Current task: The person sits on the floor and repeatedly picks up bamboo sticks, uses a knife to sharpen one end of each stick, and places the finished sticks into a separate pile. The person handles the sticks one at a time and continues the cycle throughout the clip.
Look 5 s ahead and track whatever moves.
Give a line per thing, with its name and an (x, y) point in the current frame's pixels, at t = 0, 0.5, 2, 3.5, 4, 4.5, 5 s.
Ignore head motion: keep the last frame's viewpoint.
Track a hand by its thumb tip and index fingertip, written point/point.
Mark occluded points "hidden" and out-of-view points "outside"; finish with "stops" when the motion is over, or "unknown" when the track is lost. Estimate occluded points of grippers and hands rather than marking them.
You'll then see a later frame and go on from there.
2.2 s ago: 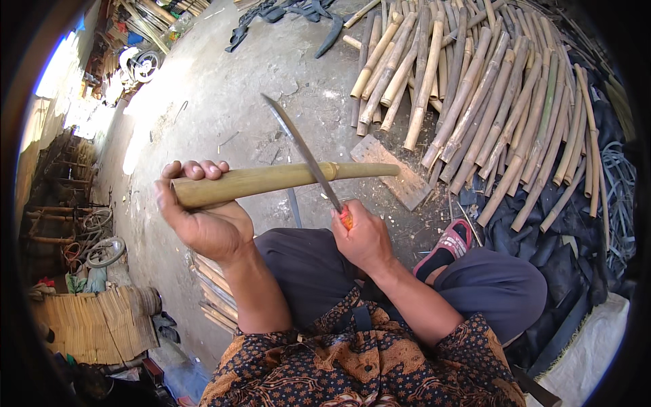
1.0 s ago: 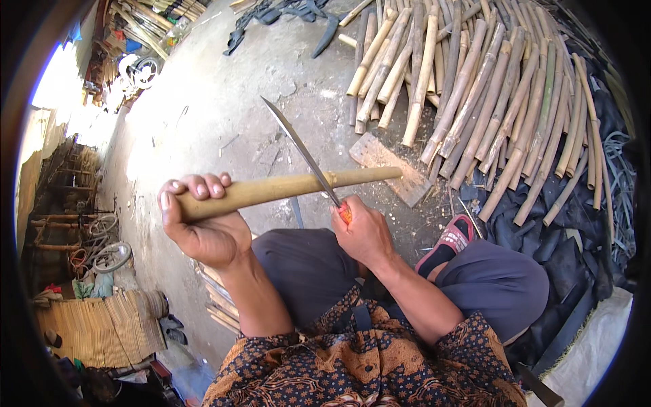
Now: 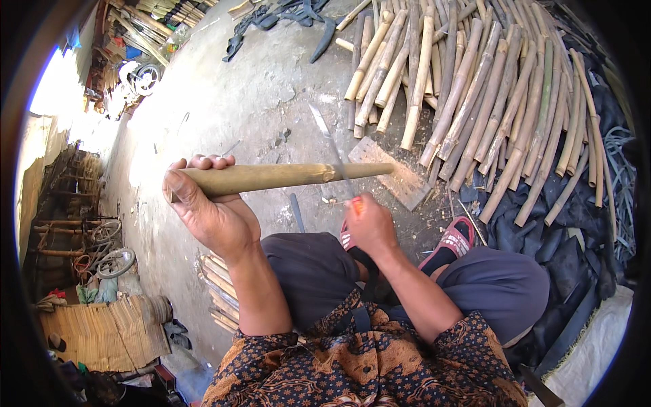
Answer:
knife with orange handle: (336, 161) (399, 188) (412, 180) (412, 180) (412, 180) (412, 180) (400, 172)
greenish bamboo stick: (283, 176) (281, 123) hidden hidden hidden hidden hidden
yellow bamboo stick: (595, 124) (595, 124) (595, 124) (607, 124) (582, 65) (284, 140) (263, 150)
left hand: (169, 183)/(183, 160) (271, 116)/(265, 105) (247, 302)/(240, 308) (269, 226)/(263, 227) (264, 92)/(269, 92) (162, 123)/(175, 124) (143, 139)/(156, 142)
right hand: (349, 204)/(358, 208) (402, 217)/(409, 221) (490, 152)/(499, 149) (583, 199)/(593, 200) (559, 181)/(566, 177) (428, 181)/(441, 164) (400, 187)/(409, 186)

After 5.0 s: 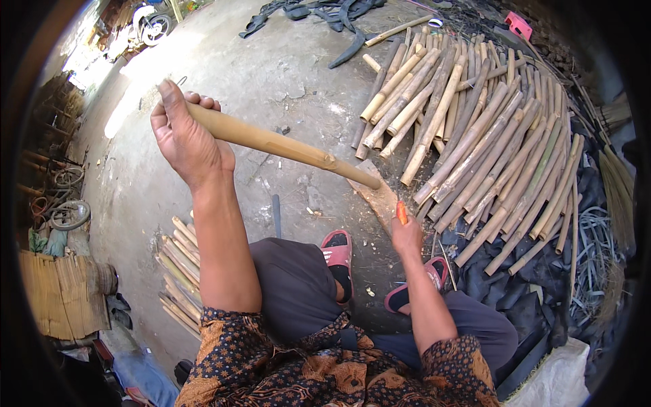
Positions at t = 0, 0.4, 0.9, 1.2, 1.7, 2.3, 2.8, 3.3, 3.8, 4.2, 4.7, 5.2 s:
knife with orange handle: (398, 203) (373, 142) (364, 139) (380, 181) (374, 136) (357, 169) (392, 206) (355, 164) (360, 155) (361, 167) (356, 155) (363, 180)
yellow bamboo stick: (280, 146) (296, 155) (304, 153) (300, 156) (301, 156) (307, 158) (301, 160) (298, 159) (304, 161) (308, 162) (312, 163) (312, 165)
left hand: (164, 85)/(175, 95) (212, 80)/(221, 83) (241, 76)/(244, 83) (225, 85)/(231, 90) (213, 85)/(222, 92) (222, 87)/(228, 92) (206, 86)/(214, 90) (210, 95)/(216, 100) (219, 88)/(220, 93) (220, 83)/(224, 89) (223, 91)/(225, 97) (190, 98)/(220, 113)
right hand: (394, 218)/(401, 219) (372, 214)/(378, 209) (368, 223)/(374, 217) (374, 225)/(378, 228) (370, 217)/(373, 214) (355, 209)/(362, 209) (377, 222)/(376, 232) (355, 211)/(361, 212) (362, 213)/(368, 212) (362, 216)/(368, 218) (358, 218)/(364, 220) (366, 221)/(373, 219)

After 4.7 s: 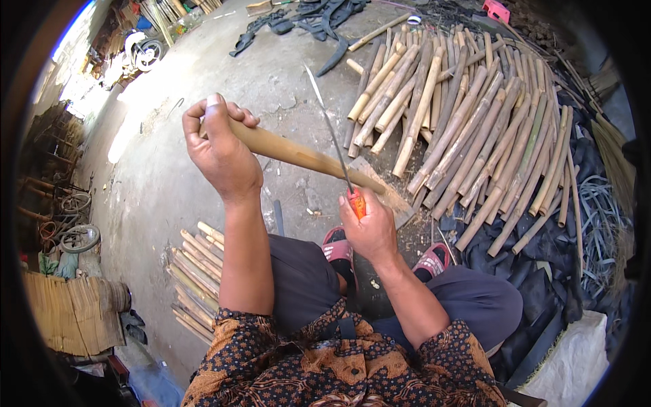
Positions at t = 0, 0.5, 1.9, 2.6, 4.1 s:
knife with orange handle: (338, 148) (351, 172) (340, 172) (364, 177) (388, 214)
yellow bamboo stick: (293, 153) (295, 154) (309, 173) (313, 176) (239, 157)
left hand: (214, 99)/(216, 104) (189, 107)/(213, 117) (171, 132)/(212, 139) (155, 159)/(216, 149) (266, 164)/(260, 165)
right hand: (346, 204)/(354, 207) (358, 210)/(365, 208) (353, 218)/(359, 218) (354, 216)/(360, 219) (390, 248)/(402, 243)

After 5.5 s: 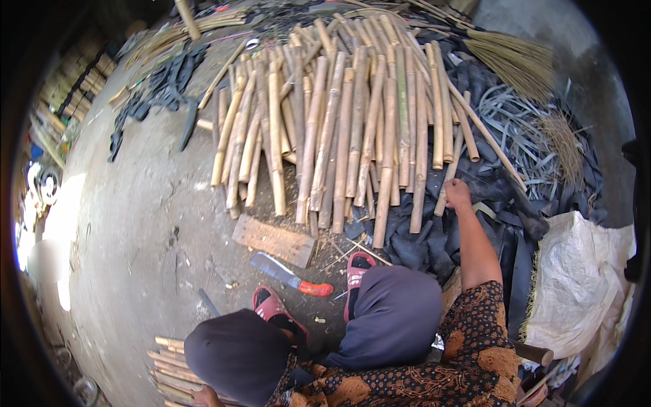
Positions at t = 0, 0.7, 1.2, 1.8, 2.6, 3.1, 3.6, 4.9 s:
thin curved bamboo stick: (486, 134) (486, 134) (486, 134) (475, 127) (231, 180) (168, 250) (210, 204) (475, 98)
brownish bamboo stick: hidden hidden hidden hidden hidden hidden (410, 152) (428, 124)
left hand: (197, 381)/(193, 388) (210, 326)/(207, 330) (207, 319)/(204, 324) (202, 316)/(200, 321) (112, 207)/(122, 196) (92, 263)/(95, 251) (97, 249)/(107, 236) (152, 227)/(156, 217)
right hand: (444, 181)/(448, 182) (445, 162)/(454, 158) (488, 159)/(498, 156) (494, 177)/(502, 174) (355, 174)/(350, 152) (301, 293)/(309, 276) (289, 234)/(300, 224) (418, 178)/(431, 174)

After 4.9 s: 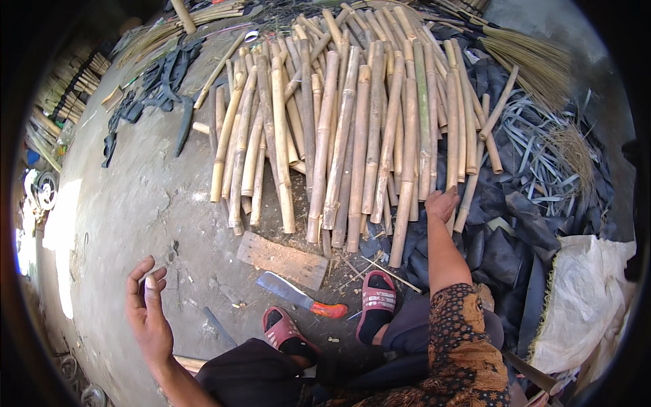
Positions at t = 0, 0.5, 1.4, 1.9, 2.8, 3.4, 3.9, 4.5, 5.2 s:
knife with orange handle: (300, 297) (300, 297) (300, 297) (300, 297) (300, 297) (284, 293) (245, 278) (297, 273) (308, 264)
tan bamboo stick: (359, 158) (359, 158) (359, 158) (363, 166) (178, 291) (166, 296) (177, 301) (183, 309) (179, 287)
slender bamboo stick: (388, 137) (374, 119) (383, 138) stops
brownish bamboo stick: (452, 132) (453, 162) stops
left hand: (148, 279)/(150, 264) (166, 281)/(163, 267) (169, 284)/(165, 268) (175, 280)/(172, 265) (79, 315)/(86, 310) (73, 321)/(81, 313) (82, 323)/(88, 315) (81, 328)/(88, 320) (186, 285)/(192, 277)
right hand: (438, 191)/(451, 186) (363, 188)/(376, 182) (405, 187)/(420, 177) (363, 211)/(355, 215) (311, 292)/(320, 274) (313, 320)/(320, 313) (274, 308)/(284, 302) (301, 292)/(310, 292) (328, 296)/(334, 291)

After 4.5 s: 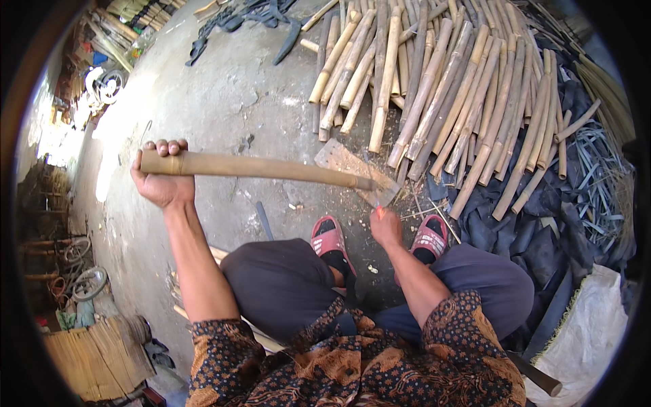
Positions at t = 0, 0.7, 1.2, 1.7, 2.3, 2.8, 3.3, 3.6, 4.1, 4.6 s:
knife with orange handle: (368, 188) (378, 187) (376, 188) (381, 184) (438, 185) (448, 184) (452, 188) (465, 180) (464, 152) (379, 136)
tan bamboo stick: (259, 168) (252, 162) (202, 296) (207, 284) (267, 205) stops
slender bamboo stick: (477, 102) (477, 102) (477, 102) (477, 102) (477, 102) (477, 102) (474, 104) (469, 105) (450, 103) (298, 110)
left hand: (135, 154)/(149, 147) (262, 159)/(268, 158) (211, 288)/(202, 297) (236, 300)/(213, 302) (250, 280)/(229, 278) (307, 179)/(300, 173) (443, 175)/(428, 164) (448, 169)/(444, 171) (404, 181)/(406, 204) (193, 28)/(209, 46)
right hand: (366, 206)/(373, 211) (386, 223)/(392, 222) (382, 225)/(390, 222) (382, 212)/(386, 217) (422, 203)/(418, 210) (428, 199)/(427, 204) (429, 206)/(428, 212) (441, 198)/(440, 204) (441, 163)/(440, 161) (370, 193)/(375, 185)

